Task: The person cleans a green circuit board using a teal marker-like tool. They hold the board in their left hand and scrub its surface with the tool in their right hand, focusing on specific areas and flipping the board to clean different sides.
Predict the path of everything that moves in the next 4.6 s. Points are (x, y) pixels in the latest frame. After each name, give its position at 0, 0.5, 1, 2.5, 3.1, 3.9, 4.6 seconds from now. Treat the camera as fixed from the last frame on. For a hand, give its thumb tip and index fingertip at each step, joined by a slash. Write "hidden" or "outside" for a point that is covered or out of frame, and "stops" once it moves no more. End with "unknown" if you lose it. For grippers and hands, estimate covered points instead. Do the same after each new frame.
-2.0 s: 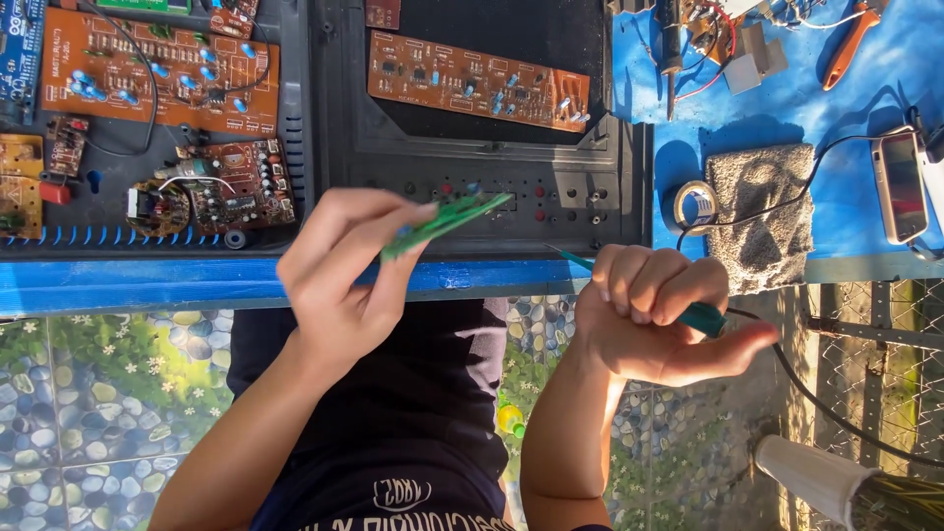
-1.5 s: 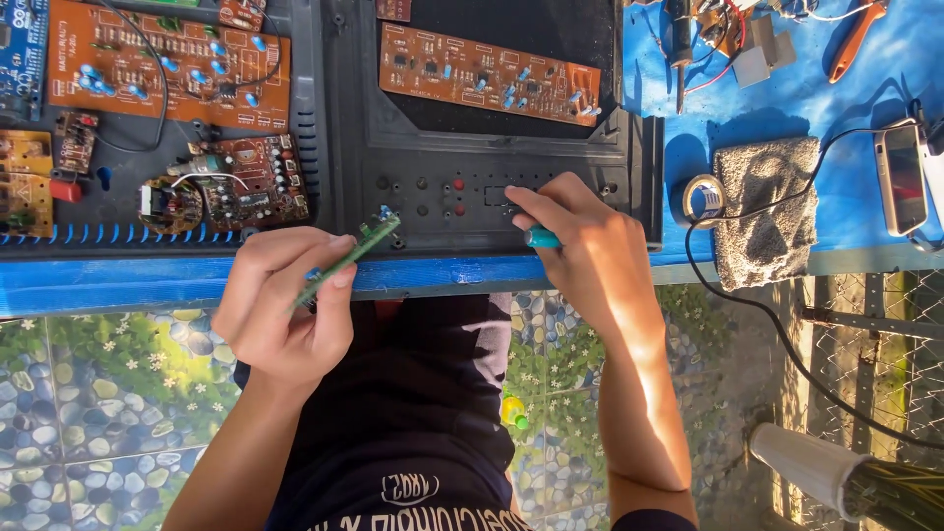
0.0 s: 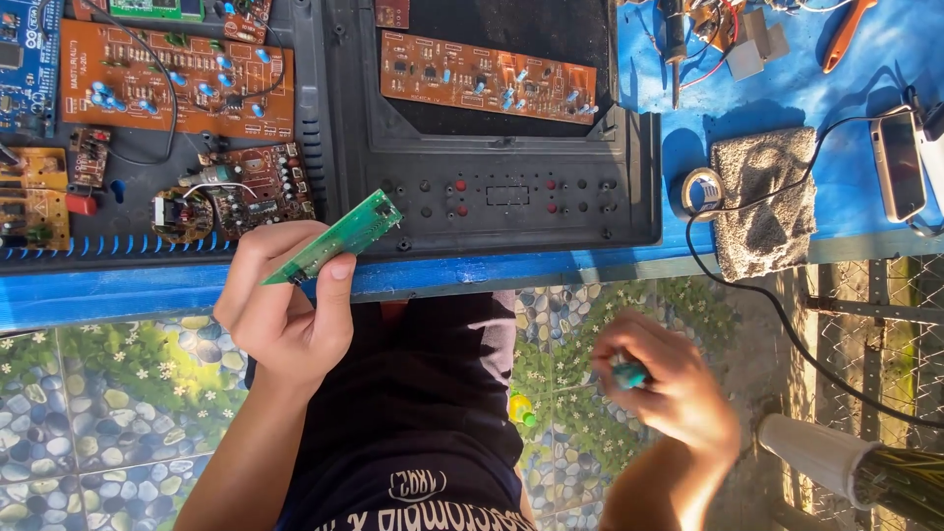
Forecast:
teal marker-like tool: (630, 373) (583, 319) (574, 292) (573, 255) (577, 239) (559, 251) (585, 244)
right hand: (597, 365)/(600, 367) (526, 316)/(564, 227) (515, 284)/(529, 243) (500, 283)/(529, 171) (489, 272)/(509, 169) (495, 269)/(548, 239) (518, 261)/(582, 259)

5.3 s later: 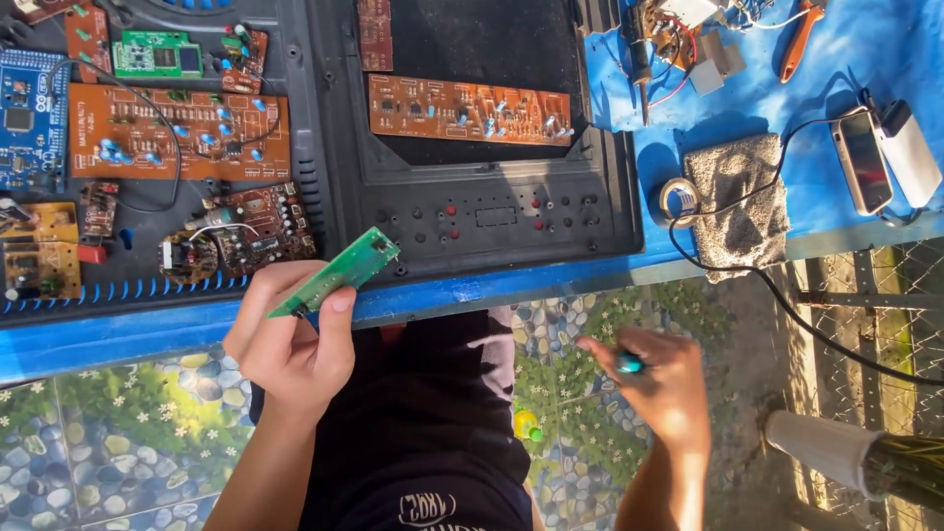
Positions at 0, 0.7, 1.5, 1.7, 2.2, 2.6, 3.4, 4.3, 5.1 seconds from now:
green circuit board: (338, 273) (529, 196) (530, 179) (532, 179) (529, 178) (531, 180) (534, 184) (534, 185) (526, 183)
teal marker-like tool: (633, 364) (686, 319) (598, 237) (603, 243) (599, 240) (609, 253) (606, 250) (623, 255) (610, 240)
left hand: (342, 291)/(341, 280) (514, 213)/(495, 217) (499, 189)/(505, 185) (498, 190)/(503, 184) (499, 195)/(503, 184) (499, 193)/(501, 179) (501, 198)/(499, 176) stops
right hand: (584, 352)/(620, 379) (737, 315)/(706, 352) (639, 197)/(600, 257) (668, 220)/(622, 271) (654, 218)/(606, 266) (690, 240)/(631, 286) (683, 239)/(624, 283) (715, 245)/(650, 288) (685, 220)/(629, 266)

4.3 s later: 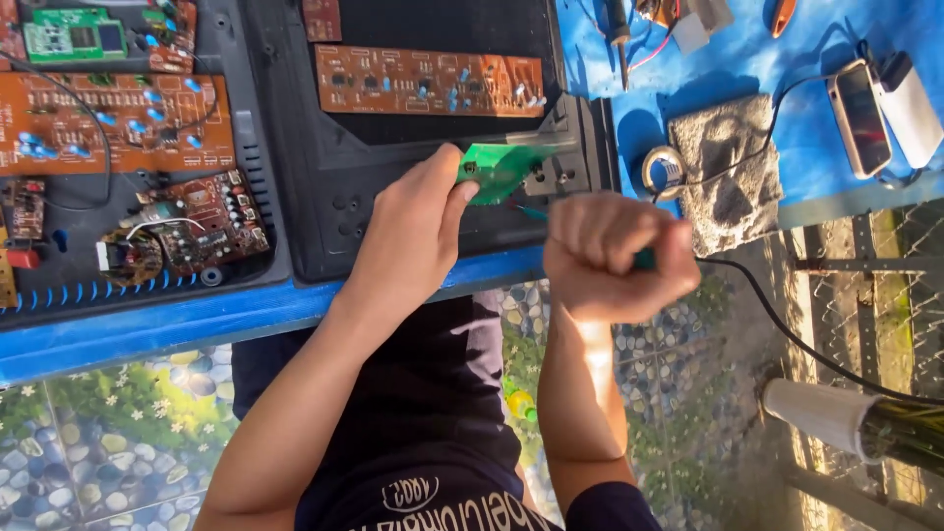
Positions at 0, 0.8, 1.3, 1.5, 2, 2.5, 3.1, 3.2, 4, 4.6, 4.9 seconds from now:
teal marker-like tool: (596, 240) (582, 225) (590, 225) (602, 223) (581, 218) (583, 217) (587, 225) (578, 217) (572, 210) (590, 215) (581, 208)
right hand: (691, 226)/(627, 274) (660, 200)/(604, 252) (670, 202)/(620, 254) (700, 191)/(639, 255) (649, 192)/(590, 246) (665, 181)/(601, 241) (656, 184)/(598, 247) (657, 177)/(602, 245) (647, 171)/(587, 238) (659, 185)/(600, 244) (640, 171)/(587, 234)

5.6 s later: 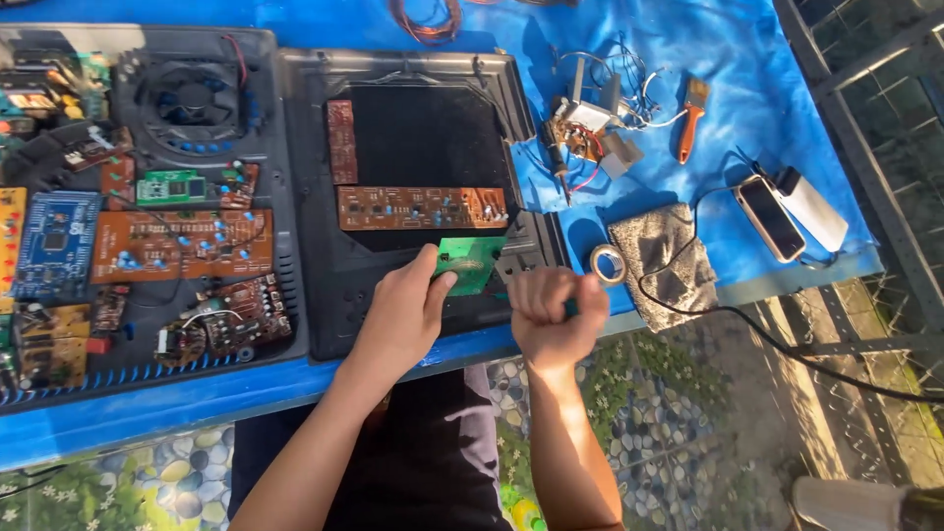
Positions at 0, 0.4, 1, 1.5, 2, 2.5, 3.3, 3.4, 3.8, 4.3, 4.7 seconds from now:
teal marker-like tool: (546, 301) (527, 290) (552, 297) (533, 289) (534, 283) (539, 283) (541, 285) (527, 282) (530, 282) stops
right hand: (588, 271)/(553, 321) (565, 261)/(534, 315) (605, 270)/(575, 322) (585, 255)/(556, 309) (587, 245)/(557, 298) (602, 249)/(570, 297) (602, 252)/(569, 303) (579, 247)/(549, 299) (582, 247)/(551, 299) (608, 266)/(563, 286) (608, 272)/(563, 280)

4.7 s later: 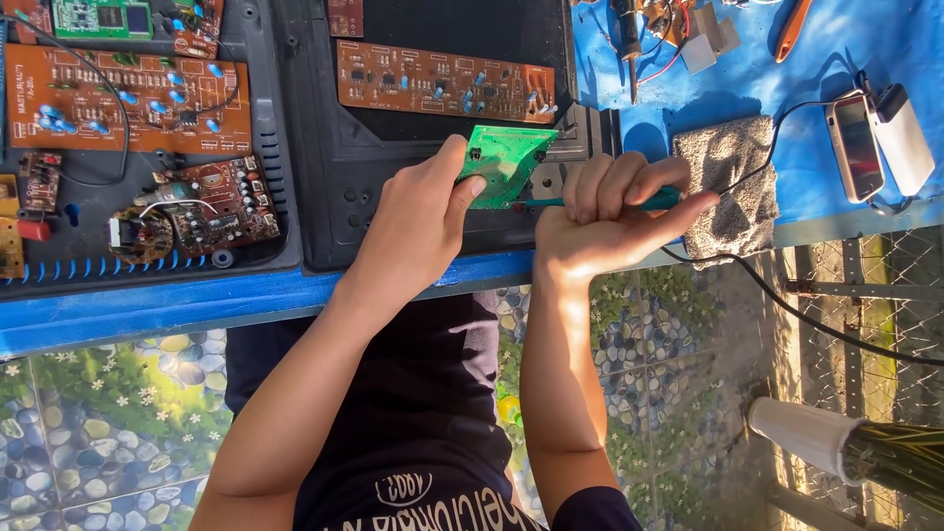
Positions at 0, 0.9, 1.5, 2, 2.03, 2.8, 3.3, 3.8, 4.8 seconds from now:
teal marker-like tool: (602, 201) (591, 201) (590, 213) (585, 213) (586, 216) (587, 212) (586, 205) (598, 219) (585, 206)
right hand: (703, 203)/(637, 206) (683, 214)/(633, 199) (679, 231)/(622, 212) (679, 240)/(615, 214) (680, 240)/(616, 215) (686, 229)/(616, 216) (689, 221)/(611, 213) (699, 233)/(619, 234) (690, 212)/(602, 214)

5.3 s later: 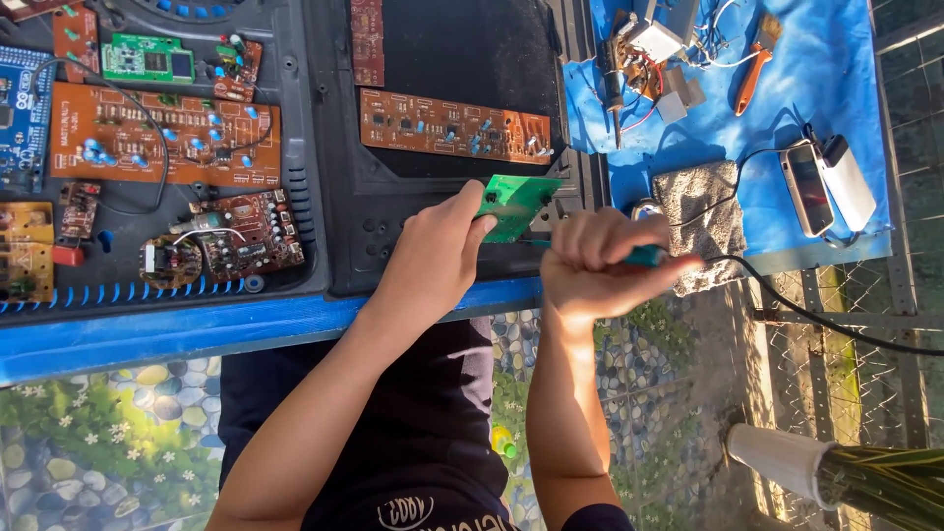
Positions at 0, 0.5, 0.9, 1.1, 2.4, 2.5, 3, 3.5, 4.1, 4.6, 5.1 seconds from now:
teal marker-like tool: (597, 251) (617, 253) (609, 252) (594, 244) (585, 233) (611, 245) (599, 239) (590, 232) (597, 226) (592, 230) (608, 240)
right hand: (693, 261)/(620, 259) (706, 265)/(636, 267) (703, 263)/(630, 266) (686, 252)/(616, 255) (670, 235)/(598, 241) (710, 255)/(636, 258) (690, 241)/(616, 251) (679, 227)/(607, 243) (682, 226)/(612, 232) (688, 226)/(609, 238) (714, 246)/(634, 250)

